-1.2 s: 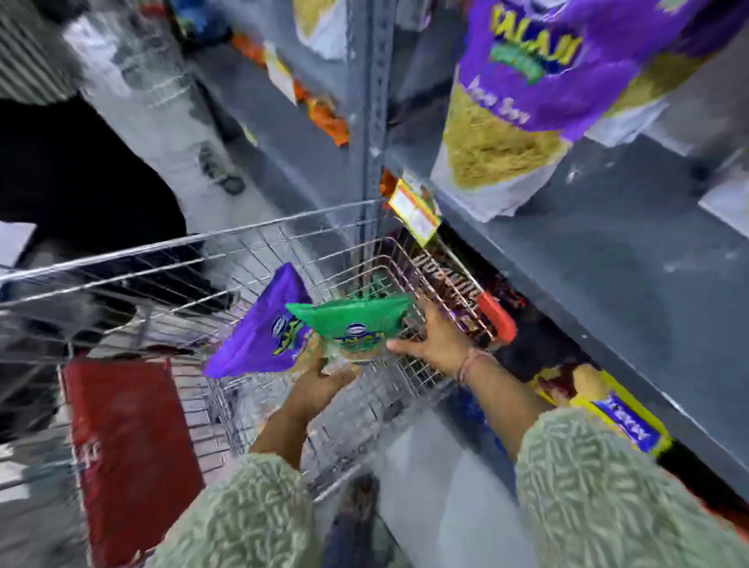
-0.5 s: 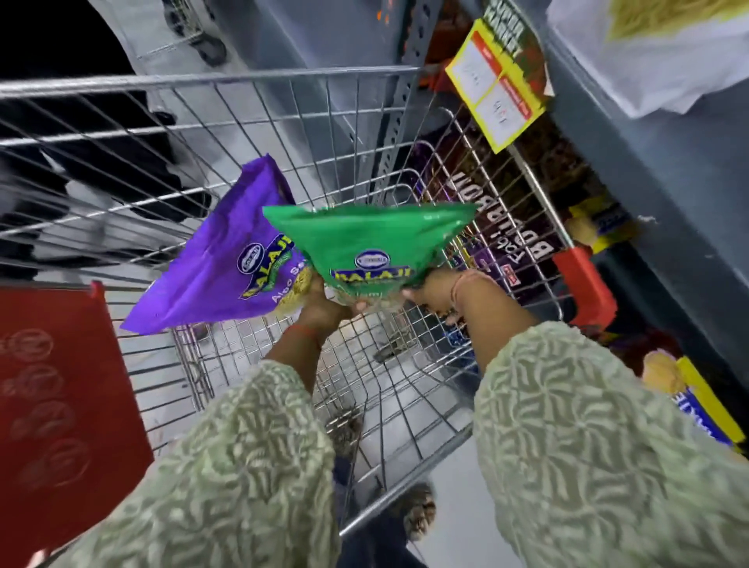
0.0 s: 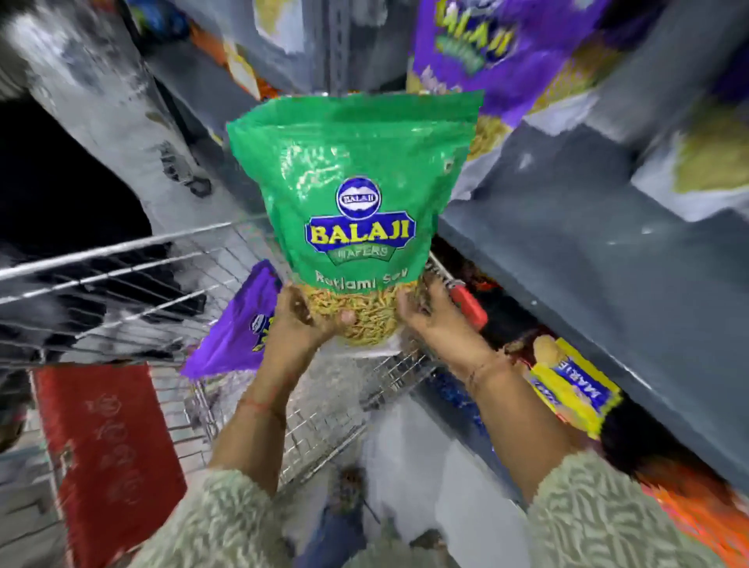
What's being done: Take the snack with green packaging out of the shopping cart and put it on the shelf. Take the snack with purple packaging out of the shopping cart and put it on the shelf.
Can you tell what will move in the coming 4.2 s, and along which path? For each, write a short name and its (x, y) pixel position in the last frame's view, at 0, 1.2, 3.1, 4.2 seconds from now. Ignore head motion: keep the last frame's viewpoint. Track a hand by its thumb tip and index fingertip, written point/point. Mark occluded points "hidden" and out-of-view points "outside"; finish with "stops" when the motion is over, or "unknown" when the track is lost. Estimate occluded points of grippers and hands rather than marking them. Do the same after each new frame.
green Balaji Ratlami Sev snack bag: (358, 223) outside hidden outside
purple Balaji Aloo Sev snack bag: (243, 327) hidden (253, 325) outside
left hand: (359, 323)/(325, 288) outside (298, 356)/(281, 341) (594, 279)/(597, 237)
right hand: (386, 294)/(399, 272) outside (309, 331)/(299, 315) (616, 309)/(680, 277)

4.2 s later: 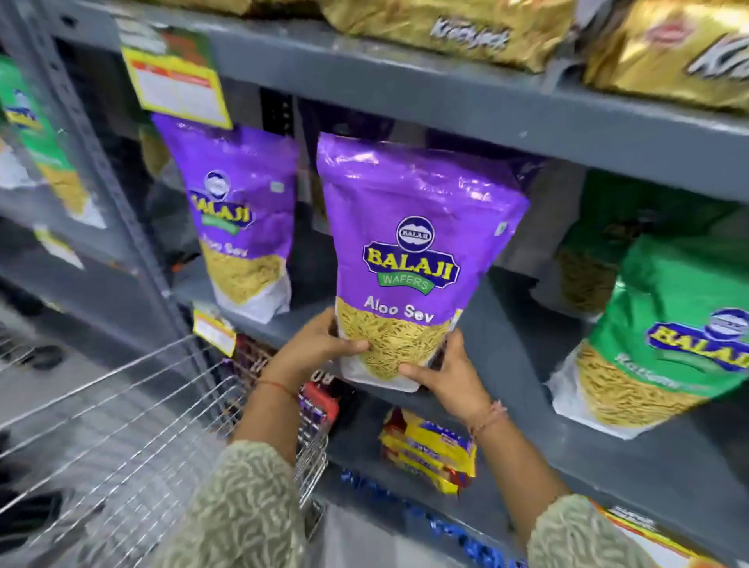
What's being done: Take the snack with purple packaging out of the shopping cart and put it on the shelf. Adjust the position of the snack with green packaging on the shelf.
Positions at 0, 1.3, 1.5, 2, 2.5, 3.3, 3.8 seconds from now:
green Balaji Ratlami Sev snack bag: (676, 337) (676, 337) (676, 337) (676, 337) (676, 337) (669, 377) (671, 376)
purple Balaji Aloo Sev snack bag: (410, 260) (416, 274) (414, 273) (406, 279) stops
left hand: (368, 354)/(368, 320) (364, 366)/(363, 319) (362, 366)/(361, 319) (357, 378)/(358, 326) (580, 413)/(542, 351) (565, 464)/(555, 403) (568, 468)/(557, 405)
right hand: (396, 370)/(423, 333) (407, 382)/(434, 362) (405, 384)/(433, 363) (414, 400)/(465, 359) (616, 433)/(694, 399) (614, 481)/(647, 436) (617, 480)/(645, 441)

